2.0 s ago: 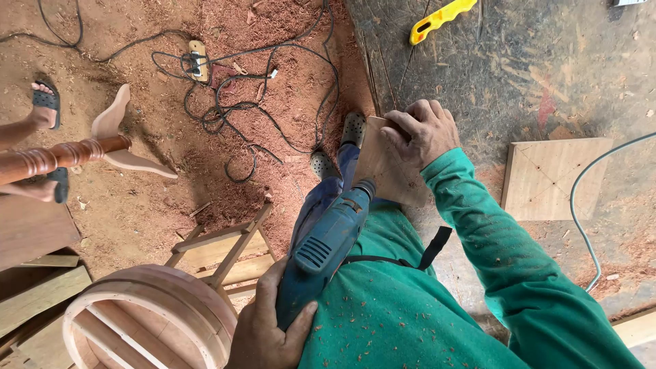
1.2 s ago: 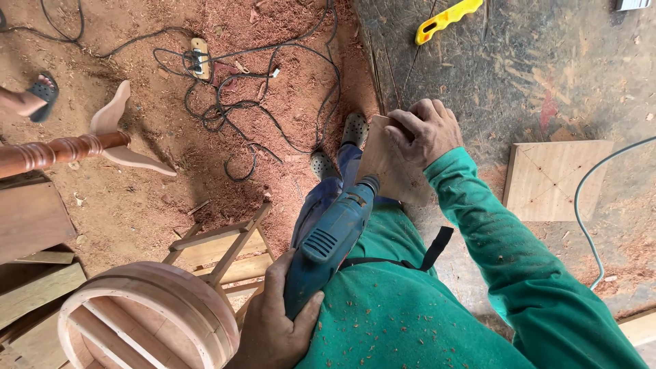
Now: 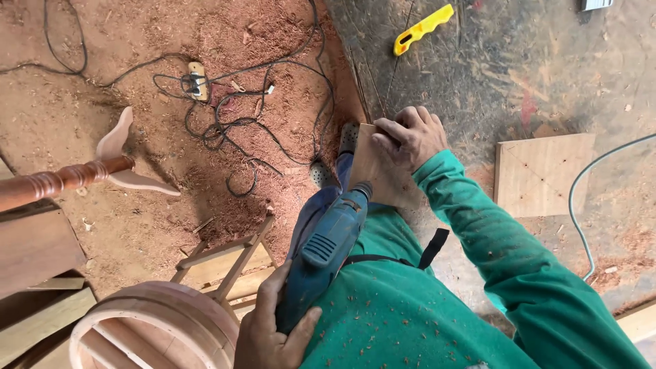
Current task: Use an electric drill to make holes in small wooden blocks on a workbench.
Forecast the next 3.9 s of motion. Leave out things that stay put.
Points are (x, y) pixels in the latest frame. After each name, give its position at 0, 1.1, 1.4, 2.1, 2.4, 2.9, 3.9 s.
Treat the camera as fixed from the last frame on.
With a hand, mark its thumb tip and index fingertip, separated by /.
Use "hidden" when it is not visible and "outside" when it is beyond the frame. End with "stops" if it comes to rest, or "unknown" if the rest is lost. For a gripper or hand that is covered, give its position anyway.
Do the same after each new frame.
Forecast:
blue electric drill: (323, 249) (301, 258) (314, 254) (319, 250) (317, 247) (319, 248) (325, 240)
left hand: (314, 318)/(291, 266) (291, 329)/(263, 277) (301, 326)/(275, 272) (305, 320)/(281, 268) (302, 313)/(278, 262) (305, 312)/(281, 261) (311, 302)/(287, 255)
right hand: (375, 137)/(378, 122) (379, 151)/(374, 121) stops

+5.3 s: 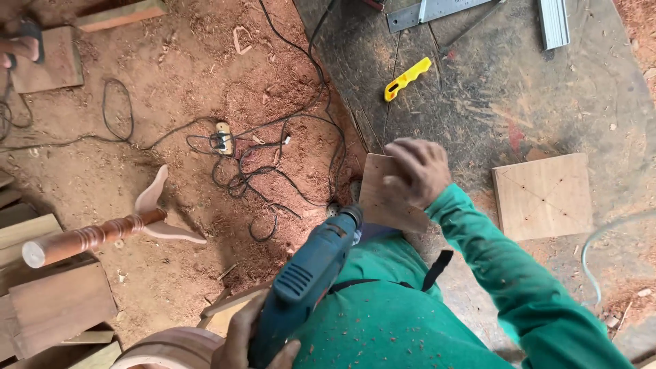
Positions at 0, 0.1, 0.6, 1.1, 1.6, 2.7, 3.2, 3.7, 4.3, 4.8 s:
blue electric drill: (305, 277) (304, 270) (348, 239) (358, 234) (359, 231) (364, 235) (364, 238) (363, 240) (370, 237) (372, 231)
left hand: (294, 348)/(264, 298) (294, 340)/(266, 284) (336, 302)/(313, 245) (346, 297)/(323, 237) (347, 293)/(324, 235) (346, 297)/(329, 232) (346, 300)/(330, 236) (347, 301)/(328, 240) (355, 296)/(336, 238) (356, 289)/(340, 230)
right hand: (383, 179)/(388, 147) (397, 192)/(422, 140) (405, 231)/(413, 164) (403, 234)/(409, 167) (402, 235)/(409, 167) (397, 233)/(409, 170) stops

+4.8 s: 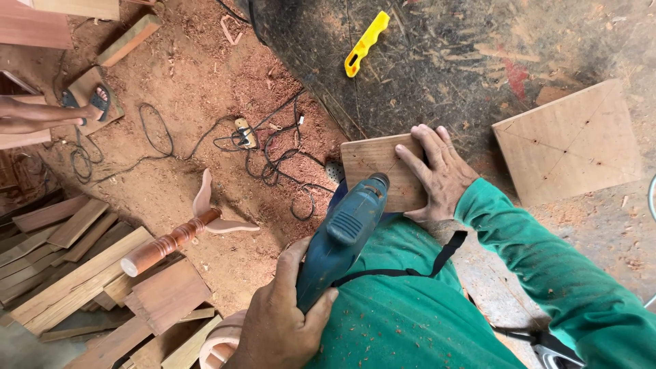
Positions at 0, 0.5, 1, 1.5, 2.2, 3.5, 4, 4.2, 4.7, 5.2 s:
blue electric drill: (341, 234) (277, 253) (277, 257) (269, 248) (284, 218) (233, 218) (274, 236) (275, 227) (288, 209) (292, 206)
small square wooden block: (385, 174) (390, 172) (399, 172) (404, 172) (394, 178) (393, 135) (403, 157) (402, 159) (406, 166) (403, 166)
left hand: (328, 297)/(305, 241) (261, 327)/(234, 284) (278, 308)/(255, 276) (269, 312)/(244, 267) (274, 286)/(254, 229) (240, 287)/(203, 250) (271, 300)/(248, 252) (273, 290)/(247, 237) (280, 273)/(258, 217) (282, 272)/(260, 215)
right hand: (408, 214)/(398, 149) (414, 214)/(404, 142) (416, 211)/(376, 149) (411, 213)/(387, 153) (405, 219)/(390, 155) (417, 131)/(418, 106) (410, 197)/(406, 118) (410, 206)/(419, 124) (427, 203)/(409, 140) (427, 203)/(407, 141)

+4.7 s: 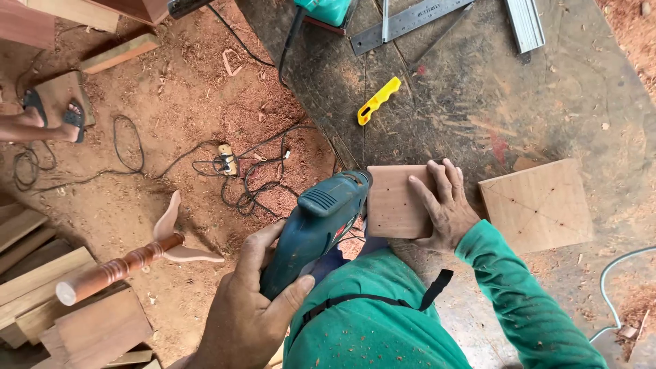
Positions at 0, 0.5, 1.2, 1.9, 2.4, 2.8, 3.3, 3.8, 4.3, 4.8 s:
blue electric drill: (318, 221) (322, 218) (328, 209) (342, 209) (333, 206) (297, 220) (303, 224) stops
small square wooden block: (405, 202) (402, 202) (402, 203) (405, 204) (396, 200) (382, 196) stops
left hand: (303, 285)/(284, 226) (305, 285)/(288, 224) (308, 273)/(292, 213) (323, 264)/(311, 203) (314, 262)/(298, 204) (280, 276)/(263, 222) (283, 283)/(265, 229) (284, 279)/(268, 227) stops
right hand: (420, 240)/(413, 178) (419, 241)/(411, 179) (416, 241)/(408, 180) (414, 243)/(403, 181) (413, 237)/(392, 177) (412, 226)/(370, 172) (409, 232)/(371, 169) stops

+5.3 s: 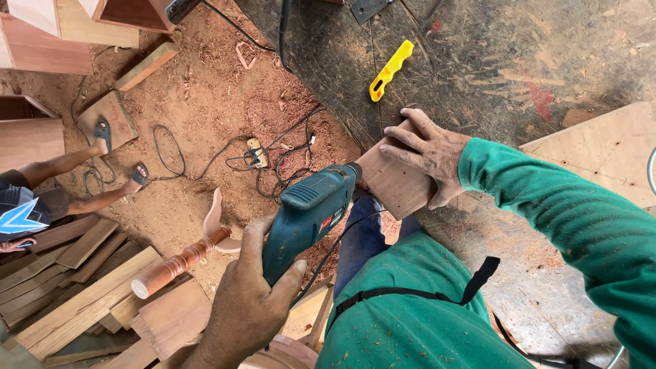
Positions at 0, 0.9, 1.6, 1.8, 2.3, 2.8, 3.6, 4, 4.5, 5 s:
blue electric drill: (310, 210) (299, 252) (351, 289) (353, 287) (354, 284) (356, 286) (368, 288) (369, 287) (370, 285) (371, 281)
left hand: (298, 267)/(278, 221) (288, 335)/(259, 274) (352, 363)/(316, 306) (353, 363)/(319, 309) (354, 361)/(319, 308) (356, 362)/(321, 308) (367, 361)/(328, 307) (366, 360)/(331, 303) (365, 355)/(329, 297) (367, 350)/(331, 293)

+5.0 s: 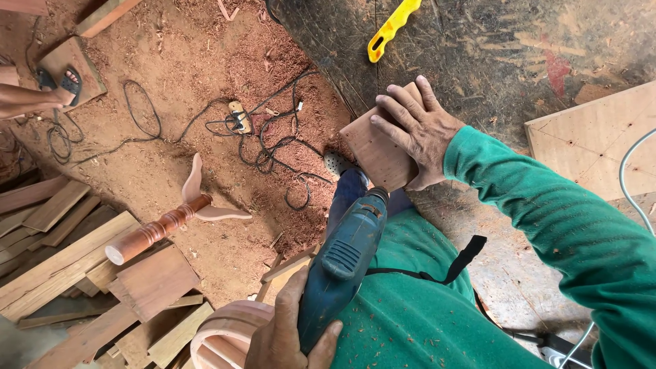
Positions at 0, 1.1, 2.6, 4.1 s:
blue electric drill: (342, 260) (342, 251) (286, 244) (293, 227)
small square wooden block: (388, 138) (390, 138) (425, 133) (401, 155)
left hand: (334, 330)/(300, 273) (337, 315)/(307, 260) (292, 299)/(267, 259) (296, 292)/(268, 243)
right hand: (416, 186)/(372, 119) (418, 185)/(373, 119) (452, 184)/(403, 109) (423, 197)/(375, 129)

